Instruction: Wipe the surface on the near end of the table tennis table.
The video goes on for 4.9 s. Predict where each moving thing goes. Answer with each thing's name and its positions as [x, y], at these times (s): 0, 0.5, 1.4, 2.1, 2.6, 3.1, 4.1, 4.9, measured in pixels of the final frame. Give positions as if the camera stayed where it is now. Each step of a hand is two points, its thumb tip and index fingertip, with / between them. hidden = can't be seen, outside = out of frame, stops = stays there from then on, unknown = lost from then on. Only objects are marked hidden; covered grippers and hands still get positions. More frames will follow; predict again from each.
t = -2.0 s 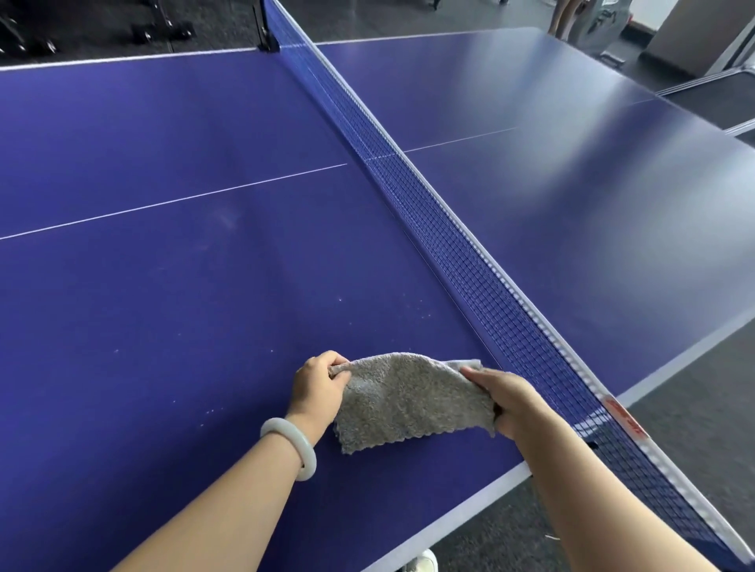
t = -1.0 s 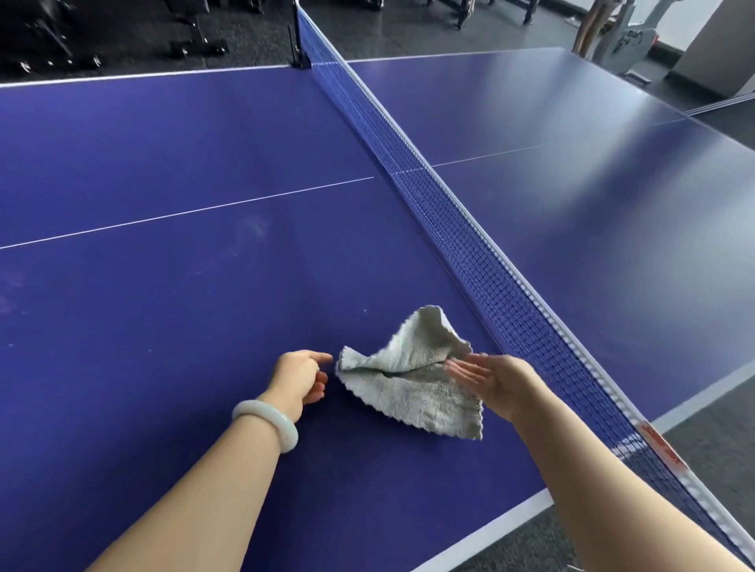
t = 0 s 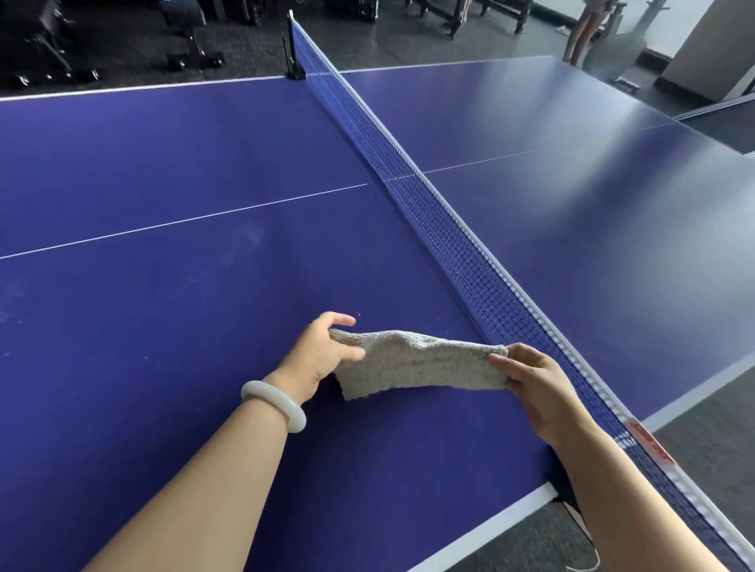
gray cleaning cloth: [415, 362] [443, 402] [455, 448] [400, 427] [381, 424] [428, 343] [385, 291] [408, 261]
left hand: [364, 355]/[356, 325] [358, 373]/[353, 381] [330, 413]/[324, 382] [327, 412]/[324, 381] [320, 411]/[325, 379] [326, 367]/[323, 349] [321, 334]/[312, 318] [320, 336]/[310, 315]
right hand: [487, 359]/[496, 363] [516, 366]/[521, 364] [440, 421]/[441, 384] [379, 393]/[417, 364] [374, 395]/[391, 360] [420, 319]/[436, 292] [371, 275]/[376, 251] [393, 250]/[389, 232]

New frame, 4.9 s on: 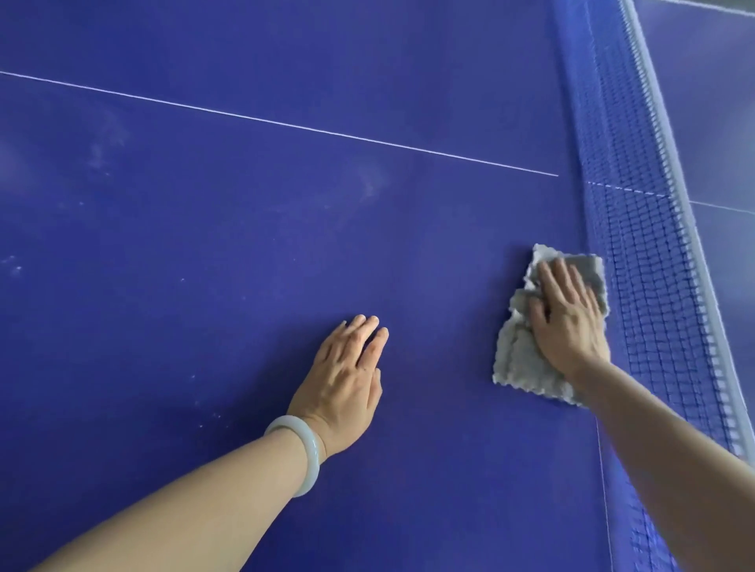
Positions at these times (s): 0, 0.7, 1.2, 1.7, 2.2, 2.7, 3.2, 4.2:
gray cleaning cloth: [552, 324] [506, 302] [493, 231] [530, 270] [520, 456] [397, 454] [280, 531] [198, 482]
left hand: [372, 368]/[377, 329] [404, 279]/[399, 247] [399, 279]/[396, 250] [396, 285]/[397, 252] [399, 279]/[399, 248] [404, 443]/[417, 416] [309, 537]/[326, 467] [222, 467]/[218, 410]
right hand: [540, 298]/[550, 266] [496, 277]/[511, 245] [481, 212]/[491, 183] [522, 248]/[542, 221] [515, 423]/[549, 391] [505, 438]/[520, 388] [426, 434]/[441, 384] [441, 425]/[452, 379]

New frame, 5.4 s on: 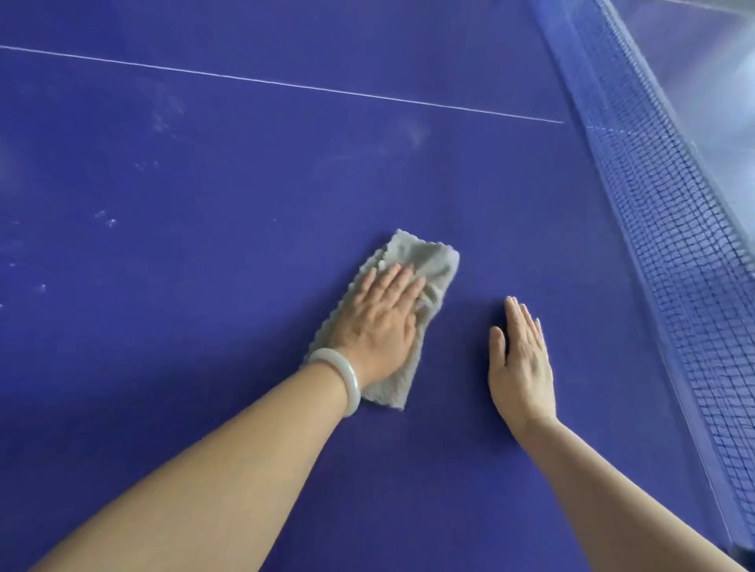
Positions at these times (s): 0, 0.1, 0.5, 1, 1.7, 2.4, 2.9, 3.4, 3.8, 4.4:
gray cleaning cloth: [383, 318] [297, 275] [420, 331] [367, 253] [420, 219] [406, 174] [350, 214] [424, 170] [390, 133] [379, 217]
left hand: [410, 309]/[417, 269] [318, 264]/[310, 227] [452, 326]/[460, 287] [395, 245]/[391, 210] [452, 210]/[455, 182] [431, 167]/[434, 138] [371, 211]/[355, 192] [453, 161]/[464, 135] [411, 124]/[406, 101] [405, 209]/[401, 177]
right hand: [500, 331]/[512, 301] [495, 332]/[508, 302] [481, 329]/[502, 298] [511, 264]/[531, 244] [497, 178]/[527, 179] [494, 181]/[529, 177] [487, 176]/[526, 168] [480, 165]/[512, 158] [479, 166]/[516, 157] [474, 170]/[510, 164]

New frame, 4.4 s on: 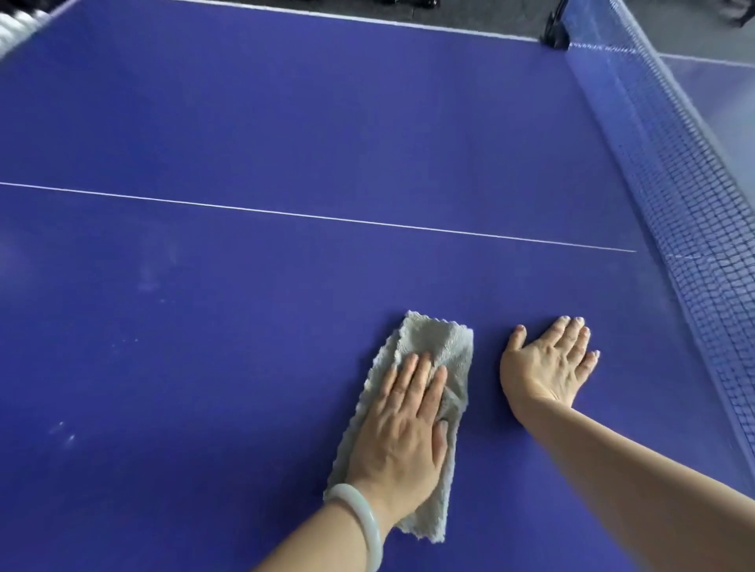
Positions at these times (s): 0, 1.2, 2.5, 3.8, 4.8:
gray cleaning cloth: [405, 422] [101, 456] outside outside outside
left hand: [439, 413]/[434, 361] [119, 439]/[98, 400] outside/[85, 567] outside outside
right hand: [525, 330]/[572, 320] [379, 452]/[437, 417] [363, 477]/[393, 427] outside outside

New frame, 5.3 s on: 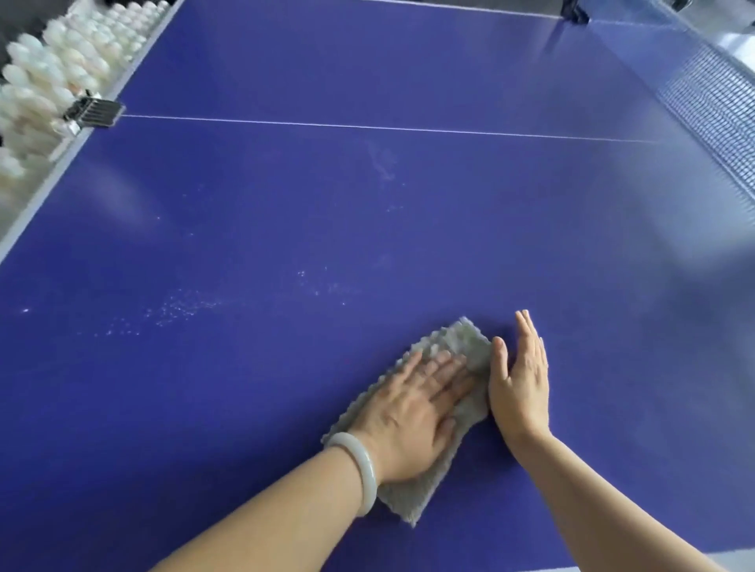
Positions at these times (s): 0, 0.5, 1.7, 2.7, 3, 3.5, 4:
gray cleaning cloth: [410, 415] [449, 363] [529, 241] [474, 312] [458, 298] [374, 242] [335, 240]
left hand: [453, 413]/[469, 368] [485, 367]/[494, 320] [549, 241]/[544, 213] [505, 308]/[484, 284] [490, 302]/[490, 269] [390, 228]/[368, 210] [349, 225]/[327, 202]
right hand: [501, 341]/[521, 314] [501, 336]/[522, 308] [703, 332]/[726, 323] [645, 323]/[669, 303] [508, 216]/[522, 196] [496, 221]/[511, 205] [491, 224]/[508, 207]

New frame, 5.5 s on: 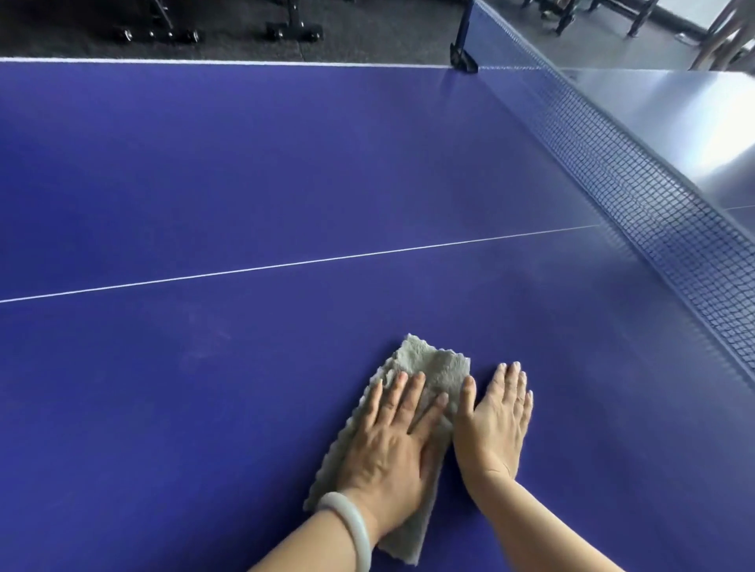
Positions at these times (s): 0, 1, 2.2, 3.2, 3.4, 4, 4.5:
gray cleaning cloth: [393, 445] [240, 451] [107, 331] outside outside outside outside
left hand: [437, 434]/[442, 387] [274, 441]/[268, 387] [129, 312]/[107, 280] outside/[265, 524] outside/[40, 565] outside outside
right hand: [473, 379]/[511, 362] [464, 383]/[511, 367] [283, 354]/[312, 322] [278, 362]/[314, 326] [278, 360]/[314, 326] outside outside

